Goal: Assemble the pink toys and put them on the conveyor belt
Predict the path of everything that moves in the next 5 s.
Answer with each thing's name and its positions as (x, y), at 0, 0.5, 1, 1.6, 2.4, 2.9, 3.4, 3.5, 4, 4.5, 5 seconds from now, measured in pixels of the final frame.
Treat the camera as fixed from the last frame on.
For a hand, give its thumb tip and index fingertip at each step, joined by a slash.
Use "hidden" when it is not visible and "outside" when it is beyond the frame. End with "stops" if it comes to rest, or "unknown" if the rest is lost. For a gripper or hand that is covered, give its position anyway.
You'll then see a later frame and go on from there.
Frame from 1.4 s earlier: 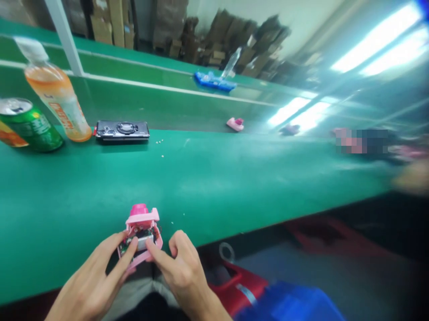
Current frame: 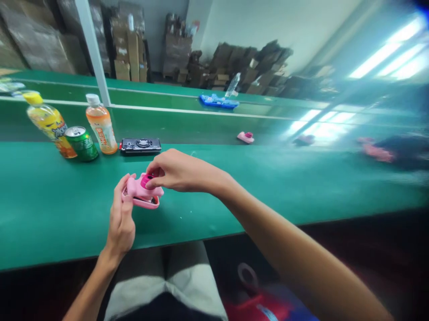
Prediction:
pink toy camera: hidden (164, 172) (149, 160) (152, 160) (198, 134) (196, 129) (215, 114) stops
left hand: (127, 191)/(129, 176) (133, 177)/(139, 172) (133, 177)/(138, 174) (142, 181)/(145, 179) (135, 226)/(131, 207) unknown
right hand: (148, 186)/(154, 189) (143, 166)/(157, 168) (159, 179)/(153, 181) (164, 195)/(168, 186) (195, 145)/(199, 147) (195, 133)/(198, 131) (159, 176)/(168, 180) (153, 181)/(150, 183) (151, 184)/(143, 173) unknown

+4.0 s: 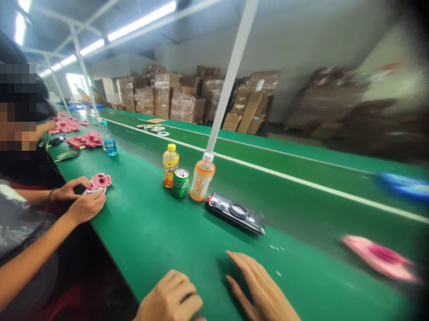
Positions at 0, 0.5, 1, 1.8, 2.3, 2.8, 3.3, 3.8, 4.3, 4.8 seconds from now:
left hand: (204, 309)/(198, 306) (200, 301)/(196, 295) (199, 301)/(205, 290) (205, 311)/(208, 296) (198, 308)/(218, 288) outside/(213, 299) outside/(213, 298) (209, 310)/(209, 289) (209, 310)/(206, 288) (213, 312)/(211, 287)

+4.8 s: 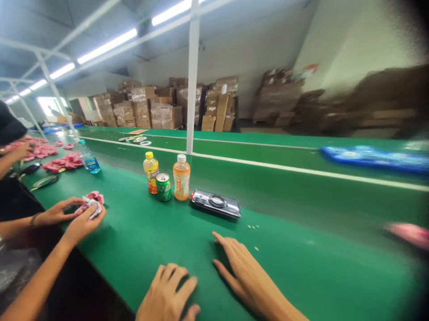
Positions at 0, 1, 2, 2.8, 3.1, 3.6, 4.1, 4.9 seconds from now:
pink toy camera: (92, 202) (121, 222) (130, 247) (237, 312) (223, 302) (208, 320) (205, 318) (204, 315)
left hand: (200, 298)/(197, 276) (127, 210)/(123, 209) (126, 240)/(124, 247) (193, 300)/(193, 261) (192, 290)/(196, 281) (195, 293)/(206, 288) (201, 302)/outside (194, 284)/(204, 287)
right hand: (216, 259)/(210, 237) (133, 201)/(135, 208) (145, 226)/(145, 235) (191, 301)/(189, 285) (200, 309)/(194, 306) (198, 287)/(195, 291) (206, 305)/(203, 311) (197, 297)/(191, 295)

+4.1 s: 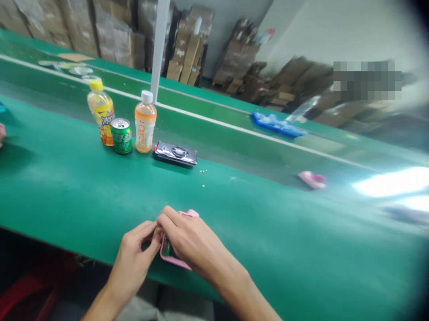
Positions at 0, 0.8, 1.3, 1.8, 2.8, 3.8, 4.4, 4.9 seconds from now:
pink toy camera: (172, 247) (174, 247) (172, 241) (181, 244) (178, 247) (176, 254) (176, 247) (167, 248)
left hand: (163, 231)/(164, 242) (158, 221)/(166, 219) (157, 225)/(153, 217) (175, 258)/(178, 253) (153, 255)/(168, 249) (155, 270)/(169, 252) (162, 259)/(178, 247) (161, 267)/(155, 219)
right hand: (167, 231)/(165, 236) (161, 230)/(155, 229) unknown

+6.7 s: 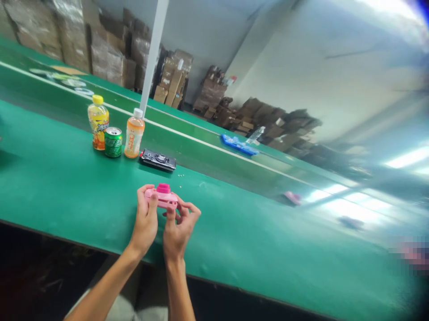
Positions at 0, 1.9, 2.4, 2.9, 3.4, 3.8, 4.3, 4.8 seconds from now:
pink toy camera: (162, 197) (224, 161) stops
pink toy camera: outside outside outside outside outside (91, 183) (104, 193) (148, 227)
right hand: (172, 203)/(177, 197) (218, 162)/(222, 163) unknown

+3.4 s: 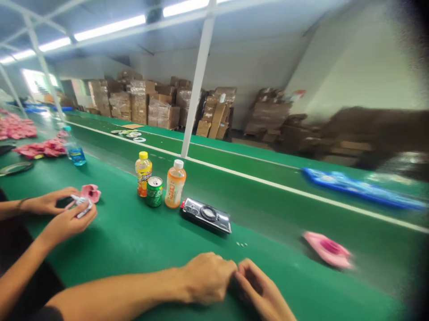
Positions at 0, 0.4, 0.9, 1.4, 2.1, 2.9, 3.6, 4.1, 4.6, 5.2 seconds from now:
pink toy camera: (87, 196) (123, 237) (130, 259) outside outside outside outside outside outside outside
left hand: (226, 276)/(230, 276) (130, 250)/(129, 239) (122, 287)/(132, 254) (161, 296)/(177, 283) (155, 307)/(155, 286) (160, 294)/(165, 286) (166, 302)/(161, 268) outside outside outside
right hand: (235, 266)/(240, 281) (212, 262)/(208, 256) (145, 245)/(148, 252) outside (152, 312)/(154, 317) (159, 294)/(158, 302) unknown

